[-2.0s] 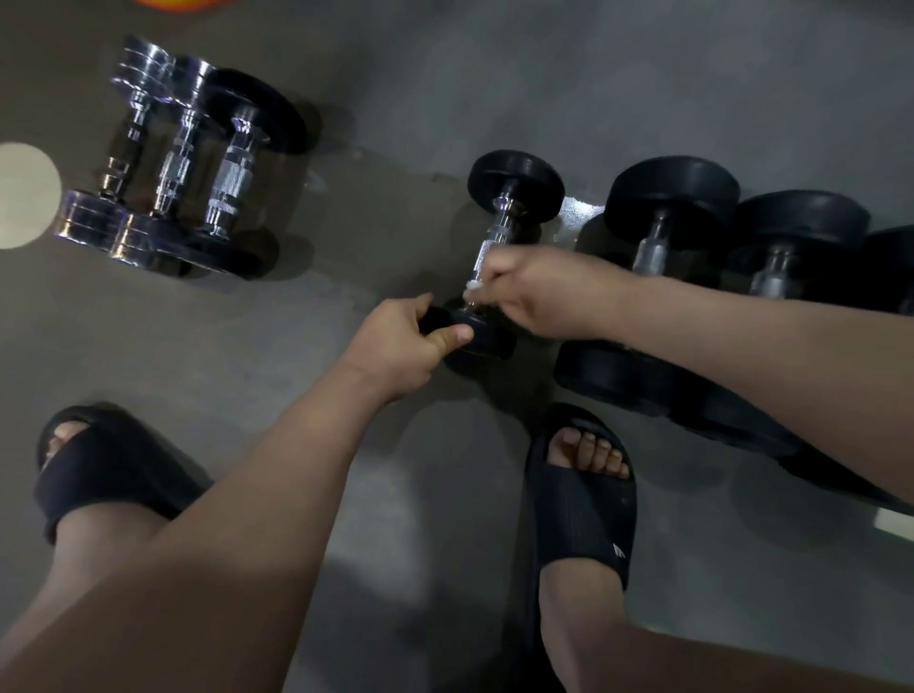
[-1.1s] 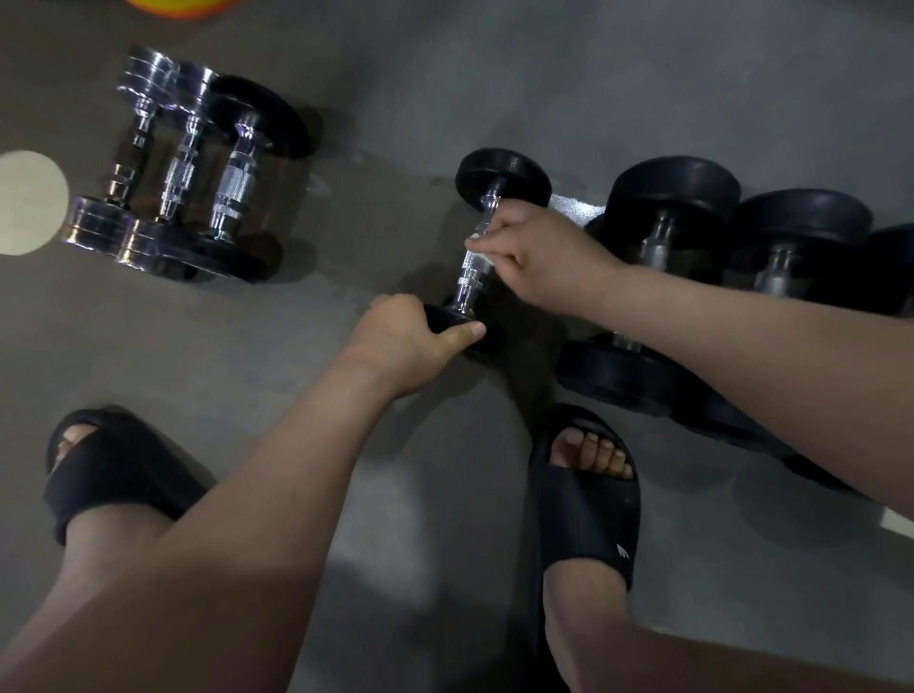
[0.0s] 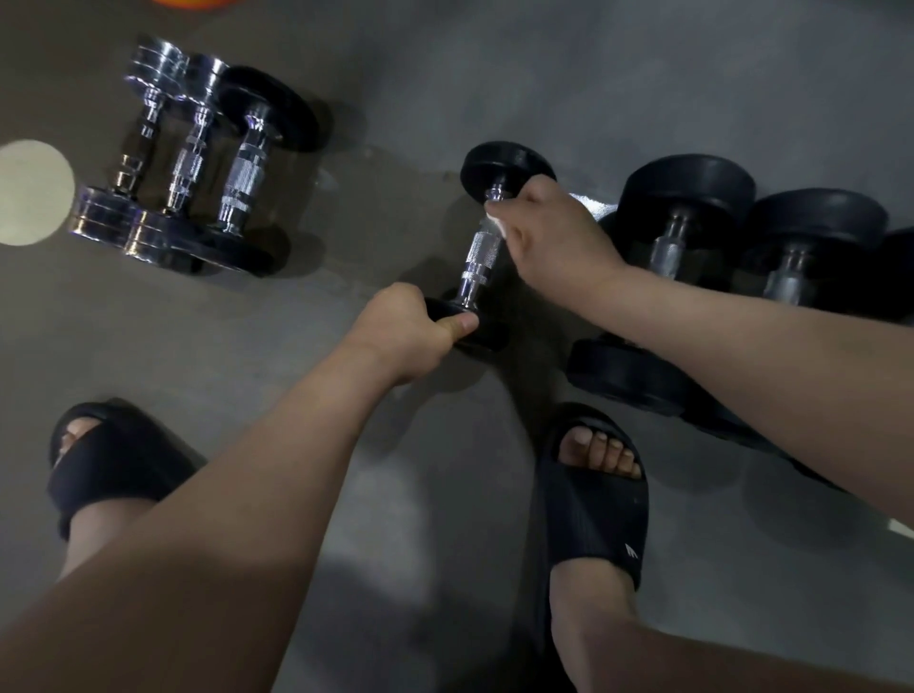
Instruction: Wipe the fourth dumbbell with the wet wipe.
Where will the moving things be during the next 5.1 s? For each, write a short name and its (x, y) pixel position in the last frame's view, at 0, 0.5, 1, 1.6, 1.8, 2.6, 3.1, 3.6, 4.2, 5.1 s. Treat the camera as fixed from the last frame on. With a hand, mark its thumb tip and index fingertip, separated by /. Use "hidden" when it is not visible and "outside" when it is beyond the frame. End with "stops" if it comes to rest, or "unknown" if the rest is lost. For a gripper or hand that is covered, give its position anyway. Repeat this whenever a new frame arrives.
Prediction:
small black dumbbell with chrome handle: (484, 246) (484, 245) (484, 246) (484, 246) (483, 246) (482, 246) (481, 247) (480, 245) (470, 243) (456, 237)
white wet wipe: (494, 217) (513, 220) (498, 230) (489, 212) (487, 214) (473, 243) (469, 247) (468, 262) (457, 256) (441, 253)
left hand: (470, 316)/(433, 334) (470, 314)/(432, 330) (470, 315)/(432, 332) (467, 313)/(433, 332) (466, 313)/(434, 331) (462, 312)/(438, 325) (460, 311)/(439, 325) (457, 311)/(437, 324) (435, 299)/(391, 270) (444, 304)/(417, 318)
right hand: (500, 230)/(487, 210) (508, 227)/(505, 214) (509, 219)/(504, 222) (506, 222)/(498, 211) (499, 223)/(492, 219) (494, 260)/(494, 264) (486, 259)/(483, 264) (476, 255)/(473, 262) (462, 257)/(465, 261) (449, 264)/(452, 270)

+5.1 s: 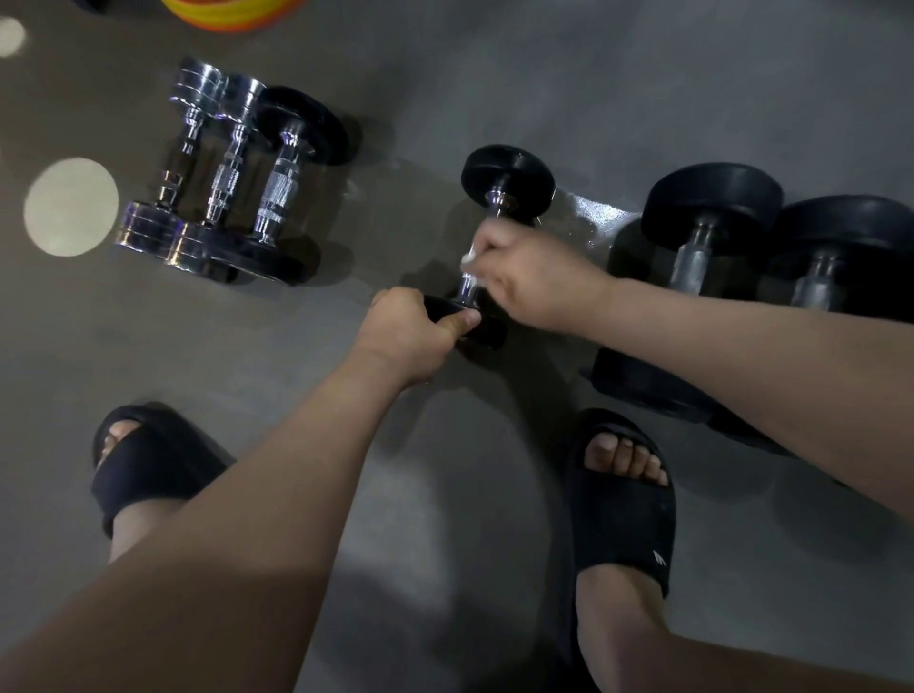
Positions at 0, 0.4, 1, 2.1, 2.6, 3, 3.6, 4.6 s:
small black dumbbell with chrome handle: (483, 246) (480, 244) (479, 245) (474, 243) (471, 243) (469, 241) (457, 237) (450, 235)
white wet wipe: (468, 261) (474, 251) (485, 204) (471, 222) (460, 249) (464, 230) (466, 198) (449, 228)
left hand: (471, 311)/(444, 325) (463, 308)/(437, 326) (458, 306)/(432, 325) (443, 301)/(435, 319) (439, 299)/(436, 316) (435, 296)/(437, 310) (416, 287)/(408, 301) (431, 300)/(412, 306)
right hand: (477, 272)/(479, 278) (478, 267)/(478, 272) (497, 215)/(500, 216) (496, 241)/(482, 230) (476, 252)/(463, 252) (479, 237)/(472, 236) (493, 222)/(485, 208) (460, 227)/(456, 223)

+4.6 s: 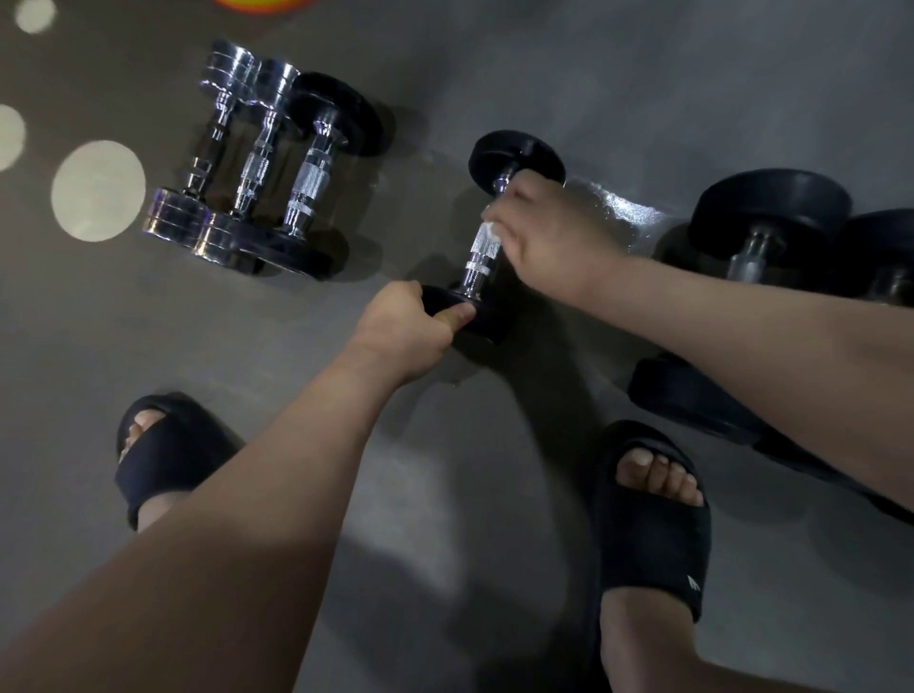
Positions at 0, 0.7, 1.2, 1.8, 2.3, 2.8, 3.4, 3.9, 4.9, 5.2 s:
small black dumbbell with chrome handle: (488, 236) (490, 235) (487, 234) (476, 230) (467, 226) (459, 226) (468, 226) (485, 231) (458, 225) (441, 219)
white wet wipe: (488, 229) (484, 245) (472, 263) (465, 252) (468, 228) (468, 204) (451, 247) (475, 240) (432, 257) (446, 274)
left hand: (466, 304)/(445, 308) (462, 304)/(446, 305) (456, 300)/(443, 304) (440, 290)/(418, 302) (458, 297)/(425, 314) (440, 289)/(411, 306) (461, 300)/(426, 301) (499, 313)/(430, 297) (430, 294)/(412, 296) (391, 273)/(359, 260)
right hand: (501, 228)/(496, 223) (479, 242)/(479, 239) (473, 266)/(481, 268) (471, 251)/(475, 253) (471, 220)/(479, 224) (475, 206)/(483, 211) (456, 244)/(456, 244) (478, 237)/(494, 236) (439, 258)/(441, 257) (455, 277)/(453, 278)

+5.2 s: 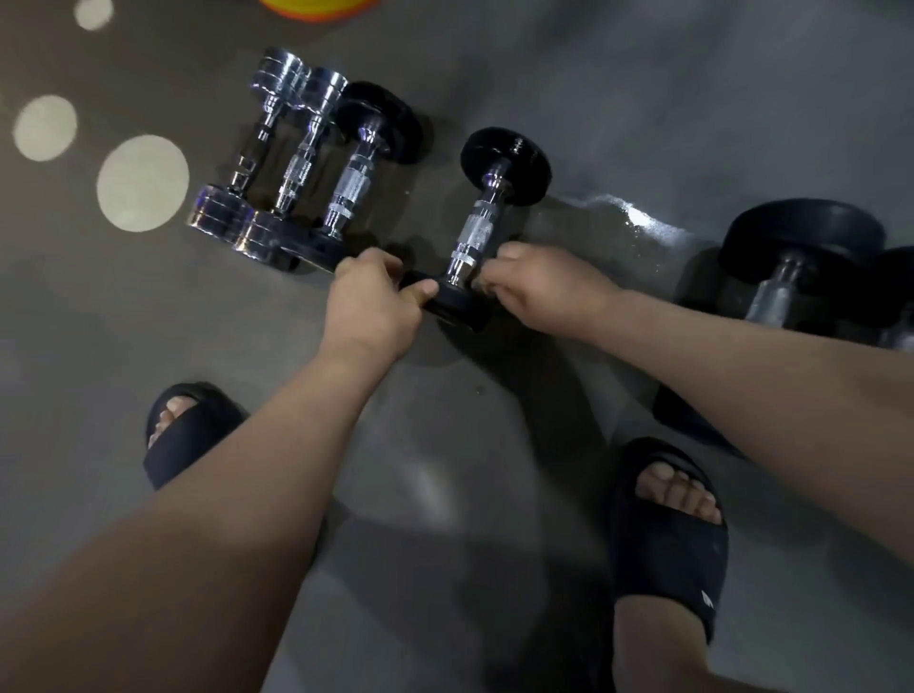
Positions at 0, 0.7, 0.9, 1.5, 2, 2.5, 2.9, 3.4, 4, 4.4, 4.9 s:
small black dumbbell with chrome handle: (477, 229) (461, 229) (461, 229) (461, 229) (455, 224) (445, 221) (447, 220) (451, 223) (459, 229) (462, 229) (444, 216)
white wet wipe: (480, 283) (558, 280) (571, 224) (507, 185) (461, 191) (465, 193) (435, 233) (447, 204) (456, 217) (469, 199) (420, 251)
left hand: (427, 279)/(396, 264) (364, 311)/(363, 303) (322, 270)/(323, 272) (389, 251)/(395, 242) (433, 286)/(403, 258) (409, 271)/(382, 246) (406, 275)/(379, 254) (421, 281)/(391, 260) (445, 295)/(407, 274) (452, 300)/(411, 278) (402, 273)/(379, 253)
right hand: (490, 286)/(486, 287) (558, 266)/(562, 272) (593, 204)/(560, 205) (504, 187)/(490, 189) (473, 193)/(468, 185) (467, 202)/(461, 177) (442, 236)/(438, 234) (448, 197)/(452, 200) (460, 211)/(462, 217) (477, 192)/(482, 198) (432, 255)/(424, 250)

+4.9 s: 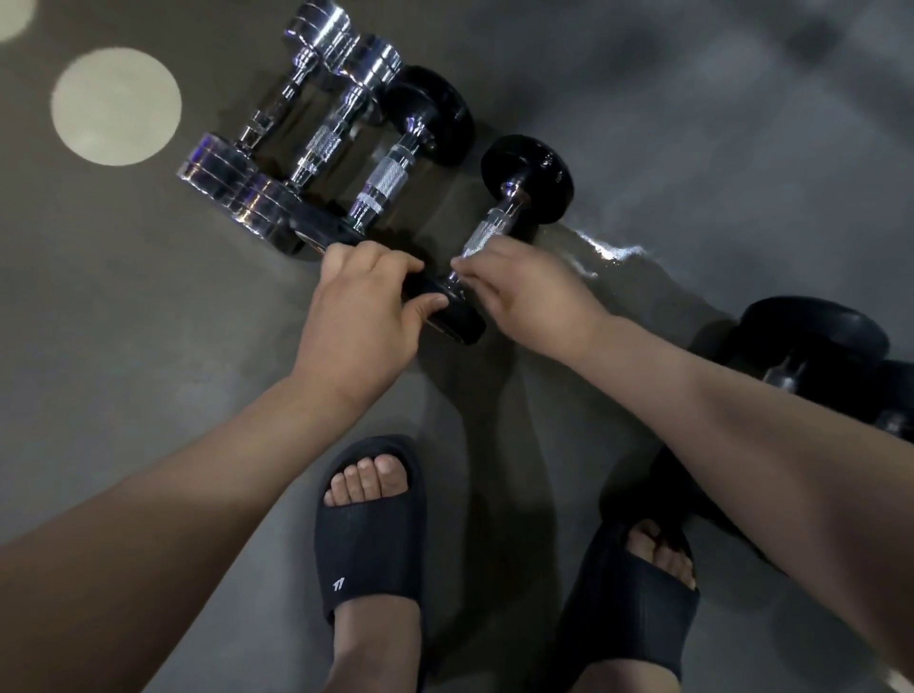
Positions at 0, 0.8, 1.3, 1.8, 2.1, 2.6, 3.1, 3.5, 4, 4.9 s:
white wet wipe: (457, 272) (496, 221) (484, 256) (493, 243) (486, 260) (462, 272) (486, 233) (506, 205) (503, 225) (491, 228)
left hand: (440, 295)/(414, 266) (449, 299)/(405, 255) (448, 300)/(401, 253) (449, 300)/(401, 256) (449, 300)/(401, 256) (450, 301)/(402, 258) (451, 299)/(402, 260) (451, 300)/(402, 261) (452, 300)/(403, 263) (457, 214)/(463, 216)
right hand: (471, 279)/(460, 270) (497, 217)/(506, 225) (489, 249)/(490, 254) (492, 237)/(492, 242) (484, 248)/(488, 248) (462, 266)/(476, 273) (486, 217)/(504, 226) (490, 198)/(498, 212) (499, 213)/(497, 219) (526, 237)/(522, 233)

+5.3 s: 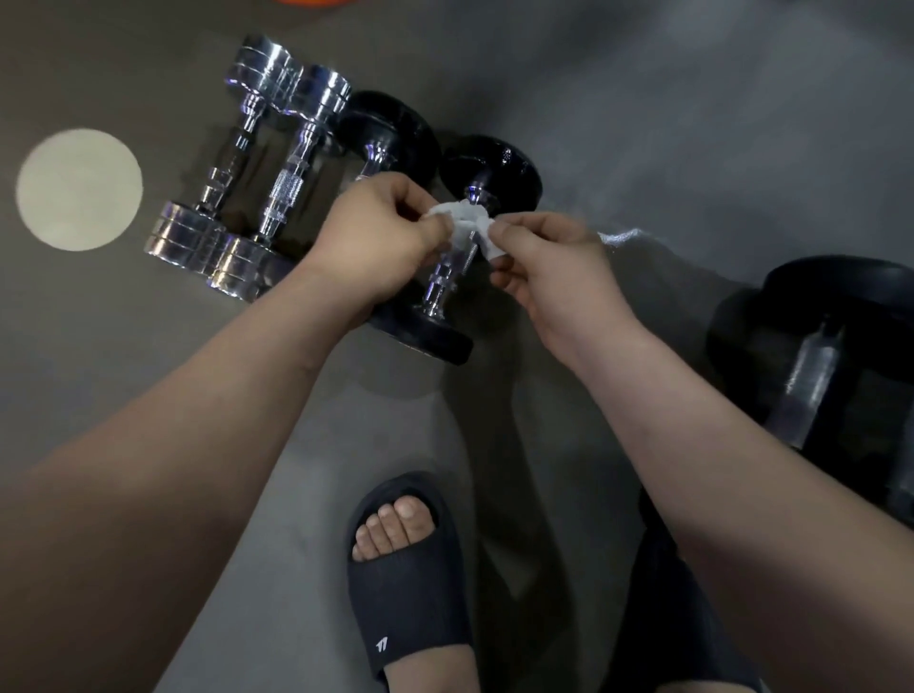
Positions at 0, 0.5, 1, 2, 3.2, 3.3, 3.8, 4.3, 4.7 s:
white wet wipe: (468, 226) (432, 194) (468, 207) hidden (459, 214) (455, 220) (446, 236) (438, 252) (432, 265)
left hand: (460, 218)/(443, 223) (437, 186)/(416, 204) (471, 217)/(457, 218) (480, 203)/(462, 211) (469, 212)/(447, 225) (463, 218)/(438, 232) (476, 203)/(462, 210) (470, 194)/(457, 203) (444, 254)/(425, 256)
right hand: (494, 232)/(489, 228) (541, 216)/(537, 191) (516, 172)/(527, 147) (516, 168)/(517, 171) stops

